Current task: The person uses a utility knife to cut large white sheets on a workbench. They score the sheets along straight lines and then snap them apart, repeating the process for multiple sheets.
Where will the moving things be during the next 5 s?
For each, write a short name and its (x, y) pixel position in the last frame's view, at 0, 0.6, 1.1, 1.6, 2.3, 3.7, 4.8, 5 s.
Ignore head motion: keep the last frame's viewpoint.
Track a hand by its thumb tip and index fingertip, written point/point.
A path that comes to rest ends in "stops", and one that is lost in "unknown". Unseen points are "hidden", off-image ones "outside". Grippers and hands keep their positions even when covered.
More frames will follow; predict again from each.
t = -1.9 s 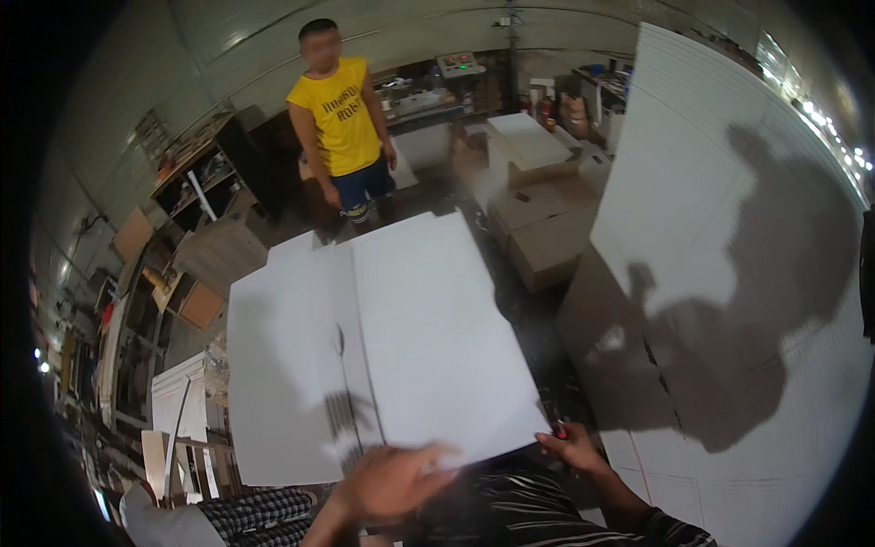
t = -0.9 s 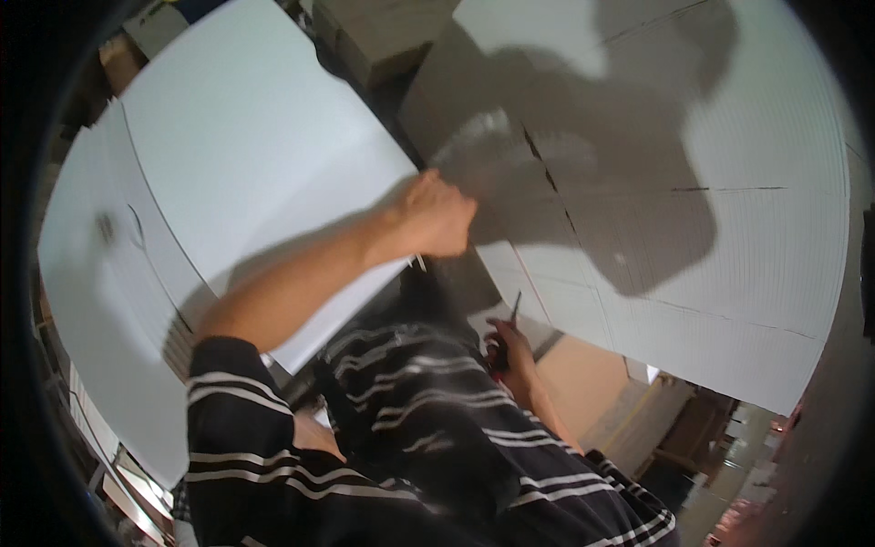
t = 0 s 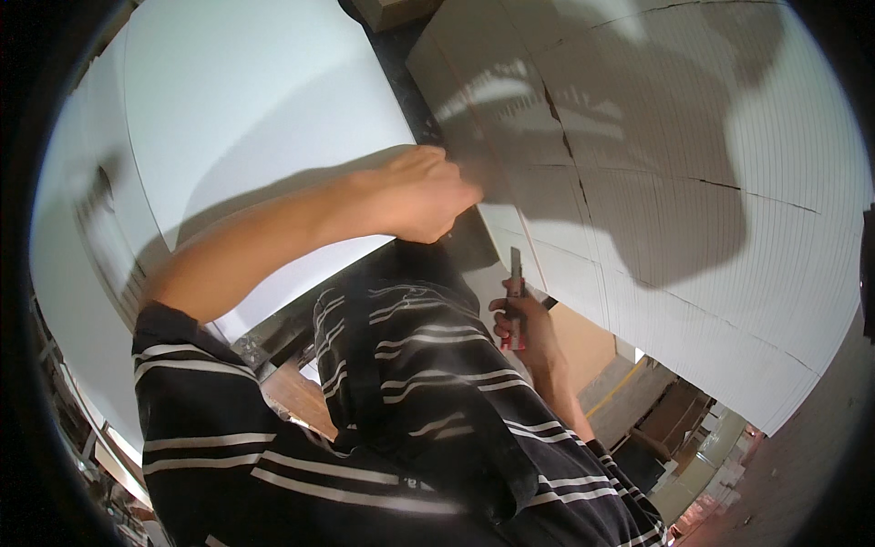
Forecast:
red and black utility knife: (515, 304) (506, 249) (520, 191) (515, 193) (508, 210) (460, 235) (422, 139) (410, 107)
white panel with curved notch: (267, 123) (301, 166) (303, 153) (307, 147) (258, 137) (212, 122) (231, 137) (241, 132)
left hand: (446, 214)/(456, 195) (398, 6)/(384, 5) outside (395, 2)/(384, 1) outside outside outside outside
right hand: (514, 295)/(503, 280) (534, 255)/(506, 237) (533, 200)/(520, 186) (510, 198)/(527, 193) (505, 222)/(507, 204) (454, 255)/(469, 229) (429, 156)/(429, 130) (417, 125)/(417, 99)

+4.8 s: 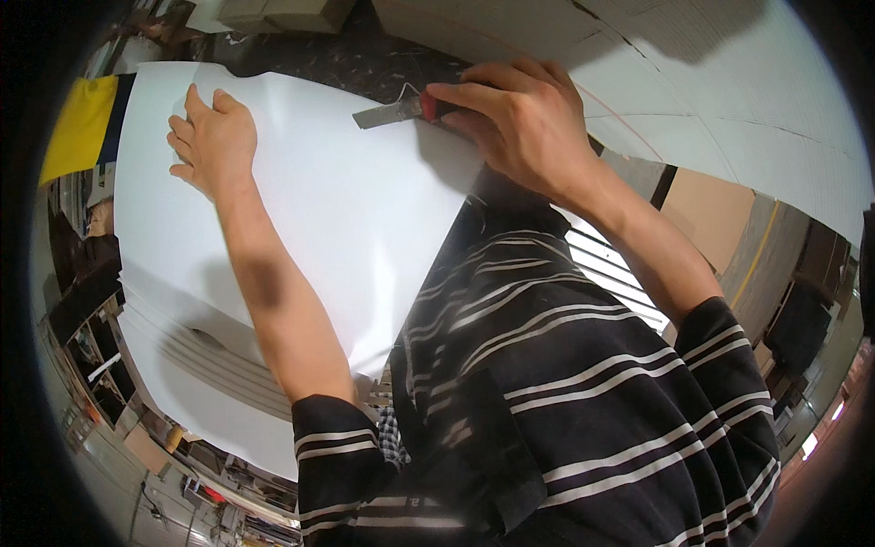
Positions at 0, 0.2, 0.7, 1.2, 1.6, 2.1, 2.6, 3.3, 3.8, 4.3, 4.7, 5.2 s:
red and black utility knife: (437, 105) (403, 87) (344, 59) (326, 46) (287, 48) (258, 37) (239, 31) (184, 36) (178, 34) (236, 15) (286, 6) (153, 36)
white panel with curved notch: (287, 212) (291, 203) (284, 199) (278, 194) (276, 186) (267, 192) (261, 197) (230, 176) (228, 184) (219, 177) (232, 187) (224, 175)
left hand: (215, 95)/(188, 90) (217, 95)/(187, 90) (202, 105)/(173, 110) (199, 107)/(170, 110) (204, 104)/(172, 107) (229, 85)/(180, 98) (272, 67)/(200, 79) (288, 77)/(248, 56) (296, 77)/(254, 55) (256, 98)/(215, 91) (174, 156)/(151, 174) (175, 152)/(152, 165)
right hand: (457, 115)/(437, 93) (423, 96)/(402, 76) (361, 63)/(341, 50) (344, 48)/(324, 38) (300, 45)/(288, 32) (269, 35)/(264, 26) (247, 25)/(244, 17) (187, 32)/(190, 30) (182, 37)/(180, 32) (331, 34)/(337, 28) (265, 22)/(262, 26) (148, 39)/(146, 47)

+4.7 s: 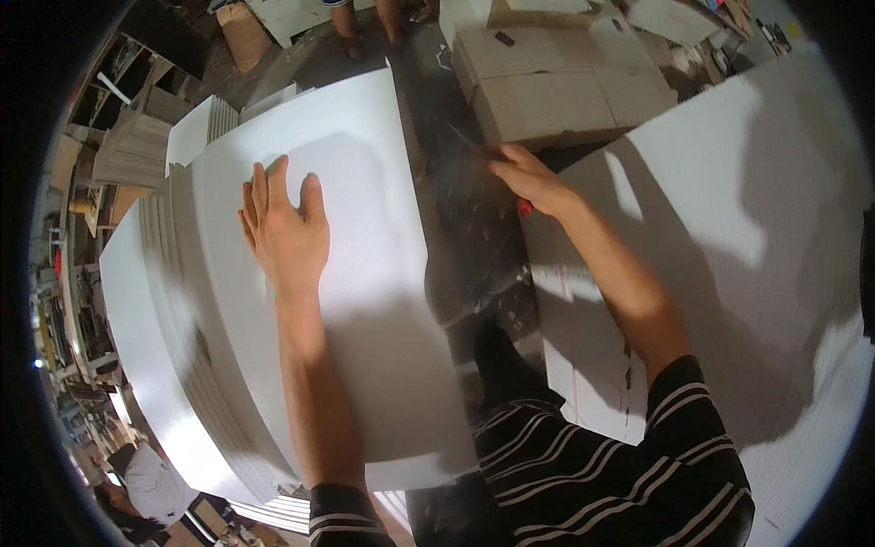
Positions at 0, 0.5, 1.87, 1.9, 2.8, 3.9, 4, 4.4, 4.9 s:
red and black utility knife: (500, 171) (425, 45) (479, 124) (478, 125) (408, 75) (393, 68) (393, 72) (408, 256) (455, 323)
white panel with curved notch: (321, 280) (328, 278) (325, 256) (324, 256) (319, 264) (321, 267) (321, 266) (312, 261) (309, 273)
left hand: (310, 182)/(280, 160) (314, 186)/(288, 161) (299, 185)/(276, 164) (297, 186)/(275, 166) (290, 186)/(270, 167) (289, 183)/(269, 165) (289, 182)/(269, 164) (285, 181)/(266, 164) (284, 177)/(264, 159)
right hand: (477, 165)/(471, 152) (420, 42)/(409, 40) (451, 110)/(452, 111) (447, 109)/(449, 110) (394, 80)/(374, 72) (388, 76)/(378, 56) (388, 83)/(376, 63) (415, 261)/(389, 242) (433, 346)/(403, 347)

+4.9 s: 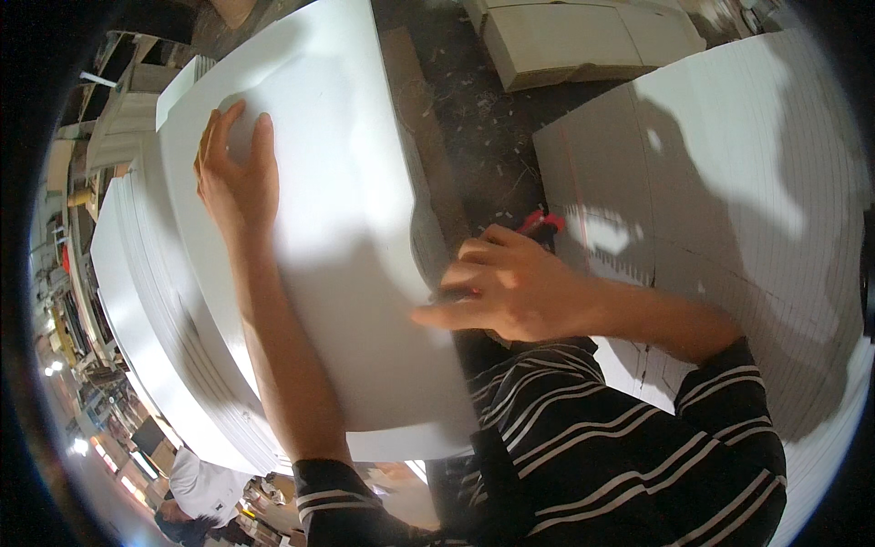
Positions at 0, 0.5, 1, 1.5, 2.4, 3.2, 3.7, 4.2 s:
red and black utility knife: (472, 280) (480, 297) (415, 247) (452, 243) (483, 305) (450, 233) (495, 391) (535, 366)
white panel with curved notch: (301, 226) (301, 235) (302, 235) (306, 237) (318, 236) (320, 228) (326, 221) (335, 270)
left hand: (262, 120)/(240, 104) (259, 119)/(239, 104) (259, 121)/(237, 105) (258, 118)/(238, 101) (258, 99)/(237, 79) (257, 84)/(234, 64) (256, 74)/(236, 64) (333, 211)/(302, 170)
right hand: (445, 308)/(409, 312) (462, 317)/(428, 328) (422, 256)/(388, 238) (427, 270)/(387, 267) (467, 324)/(431, 328) (454, 250)/(430, 230) (484, 400)/(449, 412) (521, 373)/(518, 358)

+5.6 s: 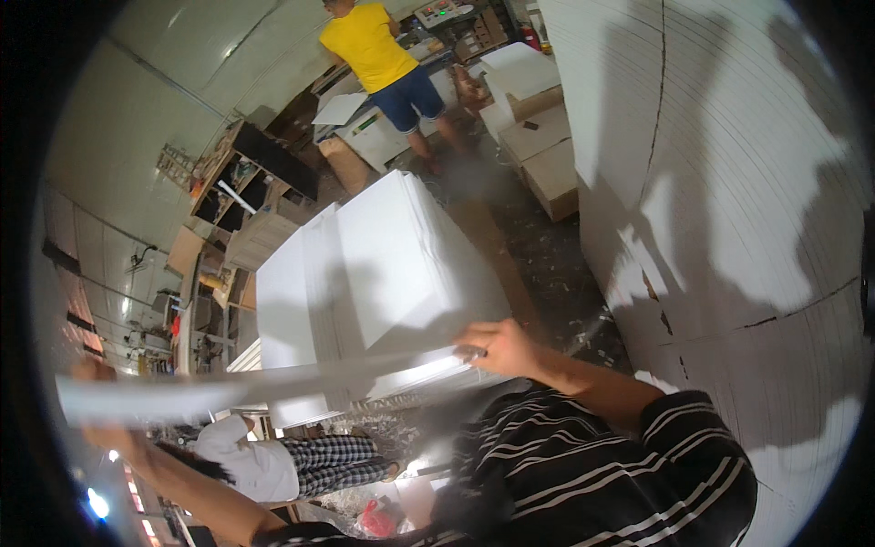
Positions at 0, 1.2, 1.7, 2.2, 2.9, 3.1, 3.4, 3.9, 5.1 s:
red and black utility knife: (474, 353) (584, 379) (557, 416) (519, 417) (525, 424) (528, 421) (528, 411) (521, 381) (503, 309)
white panel with curved notch: (294, 383) (436, 305) (429, 312) (421, 313) (422, 317) (424, 319) (430, 322) (436, 325) (439, 317)
left hand: (112, 376)/(87, 365) (431, 196)/(416, 183) (420, 183)/(407, 170) (416, 178)/(404, 164) (417, 181)/(406, 165) (423, 184)/(412, 166) (430, 188)/(420, 167) (437, 193)/(428, 169) (447, 200)/(442, 175)
right hand: (461, 358)/(453, 343) (607, 352)/(600, 341) (568, 408)/(561, 400) (521, 434)/(519, 404) (523, 440)/(528, 414) (528, 436)/(532, 413) (529, 427)/(531, 403) (526, 399)/(525, 377) (508, 322)/(507, 305)

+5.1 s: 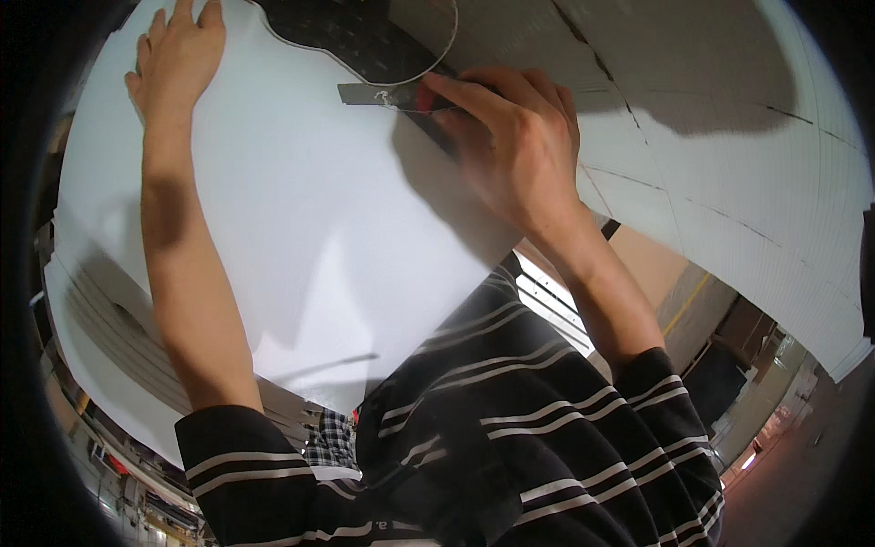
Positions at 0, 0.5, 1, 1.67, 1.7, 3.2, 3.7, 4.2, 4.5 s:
red and black utility knife: (429, 97) (400, 57) (386, 45) (369, 46) (368, 46) (294, 1) outside outside outside
white panel with curved notch: (280, 185) (285, 181) (288, 185) (272, 189) (273, 189) (255, 189) (229, 184) (204, 156) (194, 146)
left hand: outside (173, 13)/(169, 2) (157, 34)/(152, 15) unknown
right hand: (449, 116)/(438, 86) (426, 70)/(402, 42) (409, 51)/(386, 35) (386, 56)/(365, 34) (387, 57)/(366, 35) outside outside outside outside

